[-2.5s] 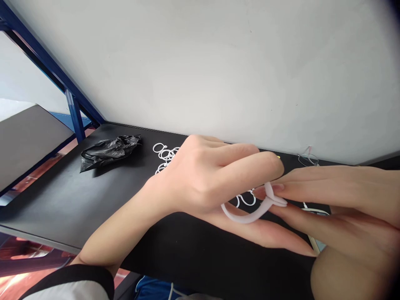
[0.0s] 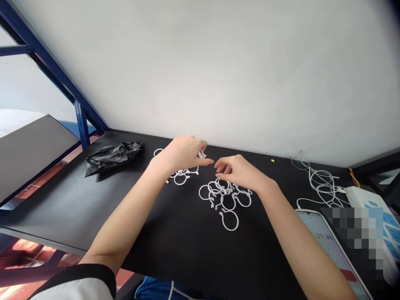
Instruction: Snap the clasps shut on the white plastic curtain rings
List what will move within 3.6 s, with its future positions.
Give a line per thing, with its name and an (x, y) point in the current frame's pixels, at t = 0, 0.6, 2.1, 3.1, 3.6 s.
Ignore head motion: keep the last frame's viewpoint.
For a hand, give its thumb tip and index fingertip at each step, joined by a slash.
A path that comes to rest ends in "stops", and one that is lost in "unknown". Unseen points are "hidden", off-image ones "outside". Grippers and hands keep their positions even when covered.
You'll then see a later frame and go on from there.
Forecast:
white plastic curtain ring: hidden hidden (232, 145) (245, 152) (246, 155)
left hand: (213, 161)/(199, 156) (189, 171)/(190, 166) (229, 133)/(207, 158) (236, 134)/(210, 175) unknown
right hand: (218, 174)/(214, 170) (207, 185)/(204, 188) (248, 169)/(262, 156) (272, 165)/(260, 167) (264, 167)/(278, 168)

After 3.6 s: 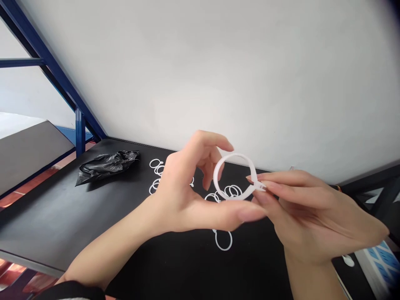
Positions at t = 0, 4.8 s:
white plastic curtain ring: (236, 177) (225, 196)
left hand: (266, 208)/(234, 168) (258, 223)/(238, 188)
right hand: (253, 187)/(261, 190) (261, 212)/(251, 200)

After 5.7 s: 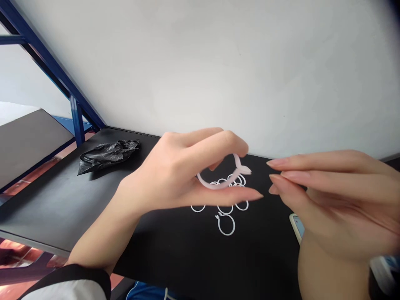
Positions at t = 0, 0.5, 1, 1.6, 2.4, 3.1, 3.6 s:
white plastic curtain ring: (220, 170) (193, 142) hidden hidden hidden hidden hidden
left hand: (257, 193)/(240, 164) (201, 145)/(197, 142) (188, 168)/(184, 166) (227, 155)/(225, 155) (266, 217)/(274, 174) (272, 240)/(253, 182) (287, 252)/(240, 188)

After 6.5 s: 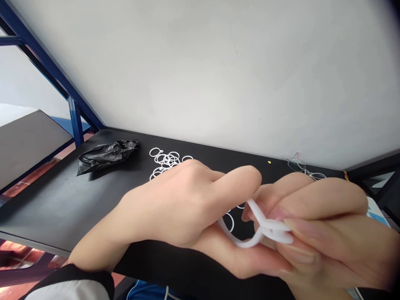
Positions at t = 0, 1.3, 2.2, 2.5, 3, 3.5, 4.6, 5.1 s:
white plastic curtain ring: (242, 222) (231, 189) hidden hidden hidden hidden hidden hidden
white plastic curtain ring: hidden hidden hidden (213, 182) (237, 169) (249, 188) hidden hidden
left hand: (281, 274)/(226, 209) (257, 206)/(233, 184) (179, 180)/(182, 169) (180, 179)/(180, 166) (240, 157)/(224, 163) (261, 216)/(244, 219) (241, 182)/(209, 197) (258, 195)/(239, 186)

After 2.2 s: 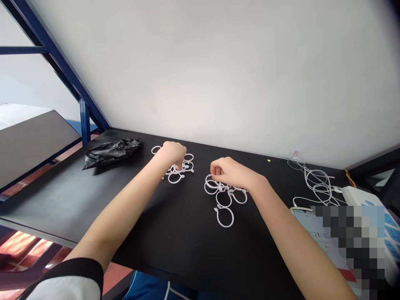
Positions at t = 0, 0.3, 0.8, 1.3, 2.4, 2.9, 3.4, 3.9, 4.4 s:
white plastic curtain ring: hidden (213, 169) (233, 145) (242, 153) hidden hidden (217, 168) (217, 158) (215, 154)
left hand: (180, 170)/(183, 162) (181, 169)/(182, 158) (234, 130)/(221, 141) (252, 169)/(238, 179) (234, 144)/(207, 158) (246, 143)/(233, 150) (231, 140)/(221, 160) (224, 130)/(217, 157) (212, 123)/(225, 153)
right hand: (217, 179)/(217, 180) (213, 165)/(213, 170) (233, 140)/(233, 137) (232, 140)/(245, 137) (214, 161)/(225, 176) (217, 167)/(224, 182) (212, 173)/(226, 189) (216, 172)/(247, 188) (218, 170)/(243, 189)

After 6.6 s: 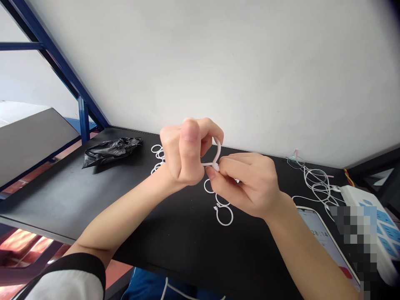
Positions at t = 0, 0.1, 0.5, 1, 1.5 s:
white plastic curtain ring: (210, 186) (210, 186) (210, 186) (210, 189) (214, 165)
left hand: (199, 121)/(220, 150) (207, 115)/(213, 144) (188, 152)/(182, 156) (186, 155)/(182, 158) (220, 148)/(203, 155)
right hand: (212, 169)/(235, 191) (209, 167)/(227, 182) (214, 181)/(214, 178) (215, 184)/(216, 185) (213, 159)/(218, 163)

